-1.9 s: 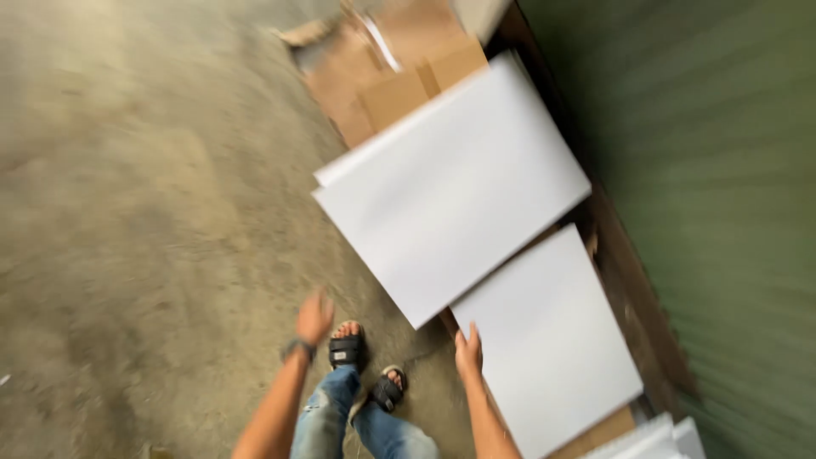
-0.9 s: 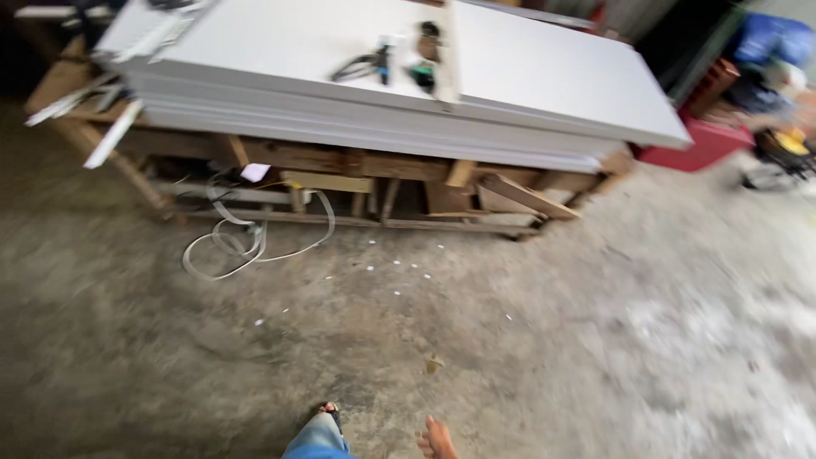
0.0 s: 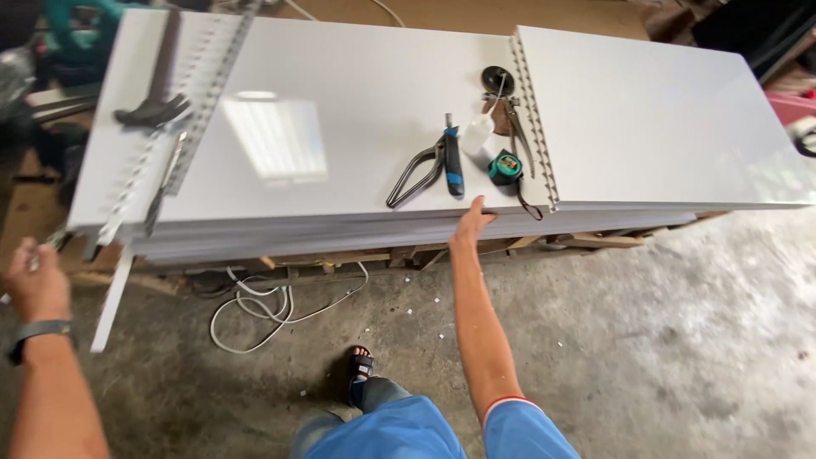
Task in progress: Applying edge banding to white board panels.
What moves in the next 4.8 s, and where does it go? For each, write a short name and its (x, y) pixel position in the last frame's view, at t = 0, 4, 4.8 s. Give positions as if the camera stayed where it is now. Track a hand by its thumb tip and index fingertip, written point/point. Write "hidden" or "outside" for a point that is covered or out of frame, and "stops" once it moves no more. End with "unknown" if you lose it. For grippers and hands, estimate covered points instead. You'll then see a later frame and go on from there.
white board panel: (657, 121) (625, 123) (625, 142)
left hand: (50, 250)/(38, 241) (135, 168)/(117, 165) unknown
right hand: (483, 198)/(495, 213) (633, 229)/(630, 233) (620, 272)/(600, 273)

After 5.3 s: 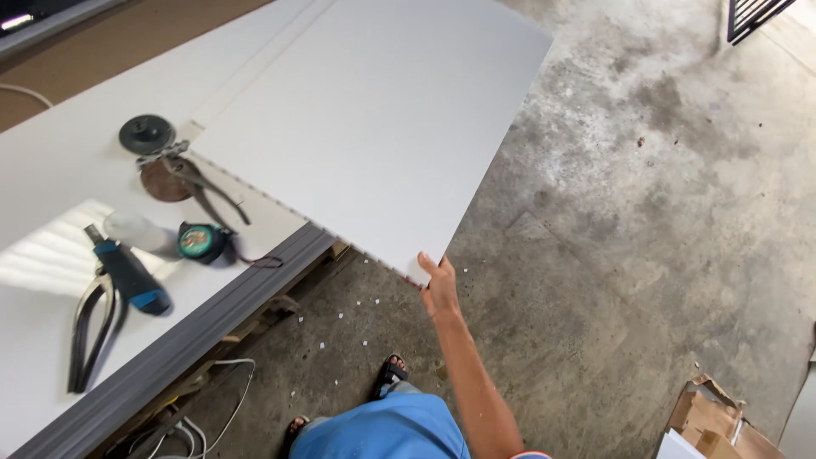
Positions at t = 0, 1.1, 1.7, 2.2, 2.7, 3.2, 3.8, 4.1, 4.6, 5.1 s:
white board panel: (395, 128) (425, 111) (431, 125) (447, 121) stops
long grey toothed edge strip: outside outside outside outside outside (151, 334) (454, 287) (411, 272) (403, 256) (394, 245)
right hand: (424, 254)/(421, 251) (570, 158)/(557, 164) (512, 211)/(493, 216) (490, 227)/(472, 227) (377, 299)/(374, 296) (333, 383)/(313, 354) (553, 260)/(545, 253) (552, 222)/(575, 216) (555, 202)/(592, 193) (566, 195)/(581, 186)

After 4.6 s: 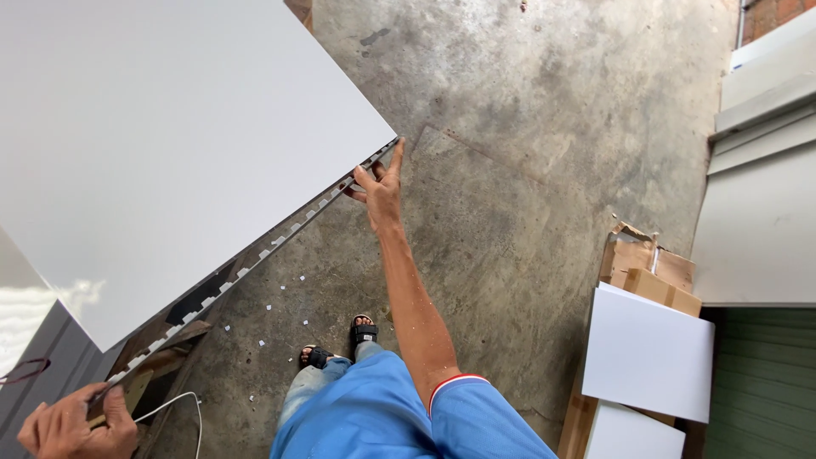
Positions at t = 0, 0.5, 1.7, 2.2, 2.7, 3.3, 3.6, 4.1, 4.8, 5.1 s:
long grey toothed edge strip: (249, 268) (239, 249) (303, 159) (257, 192) (213, 265) (166, 293) (157, 302) (157, 303) (160, 310) (165, 301)
left hand: (108, 394)/(94, 402) (127, 356)/(75, 354) (346, 167)/(316, 135) (343, 169)/(308, 140) (279, 237)/(216, 206) (196, 288)/(120, 268) (145, 325)/(58, 319) (116, 344)/(49, 339) (124, 352)/(56, 350) (106, 354)/(43, 365)
right hand: (359, 168)/(406, 140) (371, 155)/(390, 137) (374, 159)/(373, 140) (366, 161)/(363, 140) (379, 150)/(368, 142) (376, 142)/(363, 131) (376, 140)/(363, 128) (378, 143)/(362, 129) (384, 146)/(370, 130) (373, 150)/(365, 131)

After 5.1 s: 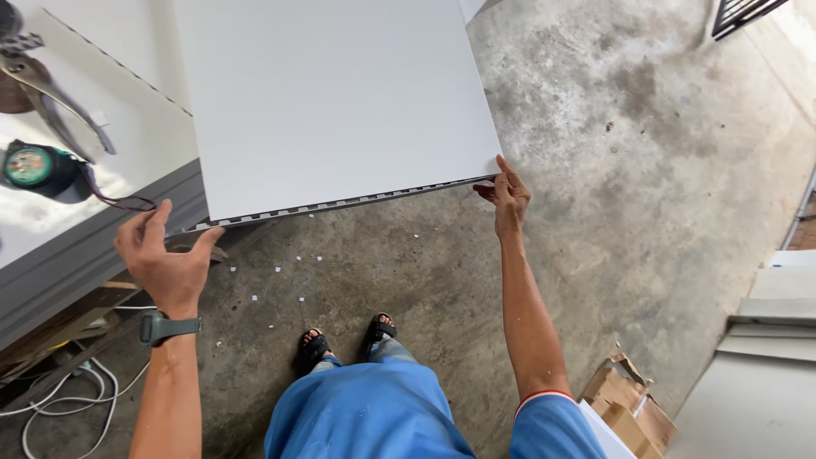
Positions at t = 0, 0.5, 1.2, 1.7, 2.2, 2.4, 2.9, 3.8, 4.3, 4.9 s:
long grey toothed edge strip: (325, 207) (361, 196) (393, 186) (389, 184) (383, 188) (373, 195) (379, 197) (372, 186) (372, 191) (324, 262)
left hand: (216, 229)/(169, 210) (177, 214)/(164, 197) (212, 206)/(183, 198) (216, 202)/(176, 196) (235, 207)/(205, 189) (239, 215)/(207, 196) (256, 209)/(209, 197) (249, 205)/(203, 189) (243, 202)/(194, 188) (263, 289)/(258, 274)
right hand: (497, 175)/(498, 157) (524, 178)/(523, 172) (499, 184)/(506, 174) (494, 182)/(501, 174) (491, 177)/(492, 161) (483, 175)/(482, 167) (414, 221)/(414, 211) (359, 191)/(384, 173) (365, 194)/(376, 190) (360, 257)/(369, 253)

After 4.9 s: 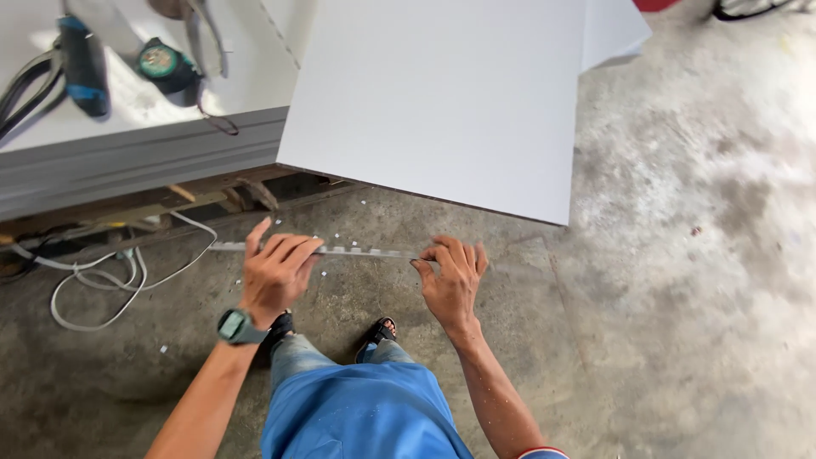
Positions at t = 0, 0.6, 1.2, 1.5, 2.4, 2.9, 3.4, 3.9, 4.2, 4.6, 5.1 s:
long grey toothed edge strip: (383, 254) (437, 234) (443, 228) (449, 221) (443, 214) (441, 213) (443, 215) (440, 212) stops
left hand: (321, 255)/(323, 240) (294, 202)/(291, 193) (289, 196)/(276, 179) (288, 189)/(271, 173) (339, 192)/(283, 164) (364, 195)/(280, 158) (378, 198)/(375, 169) (393, 198)/(373, 166) stops
right hand: (416, 262)/(426, 262) (455, 239)/(460, 240) (454, 228)/(459, 233) (454, 224)/(458, 226) (447, 219)/(452, 220) (445, 218)/(453, 220) (440, 220)/(455, 220) (437, 216)/(455, 208) (435, 215)/(454, 208) (442, 216)/(452, 216) (444, 216)/(452, 215)

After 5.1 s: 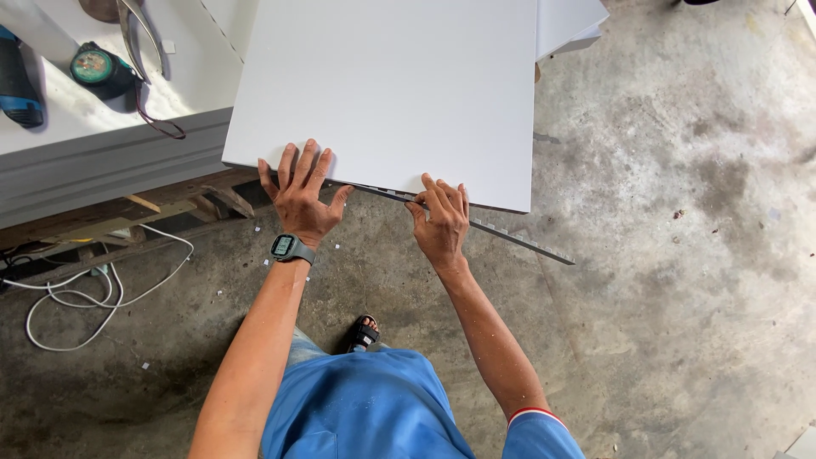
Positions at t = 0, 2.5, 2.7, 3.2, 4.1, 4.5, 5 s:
bare metal pliers: (140, 34) (289, 263) (341, 281) (358, 272) (354, 262) (391, 261) (304, 252)
left hand: (353, 185)/(331, 155) outside (138, 134)/(147, 111) (246, 108)/(204, 88) (241, 107)/(205, 94) (237, 106)/(205, 97) (236, 110)/(196, 98)
right hand: (408, 202)/(416, 200) (285, 271)/(287, 265) (339, 288)/(338, 276) (360, 280)/(355, 270) (375, 260)/(354, 271) (413, 246)/(409, 268) (314, 253)/(293, 258)

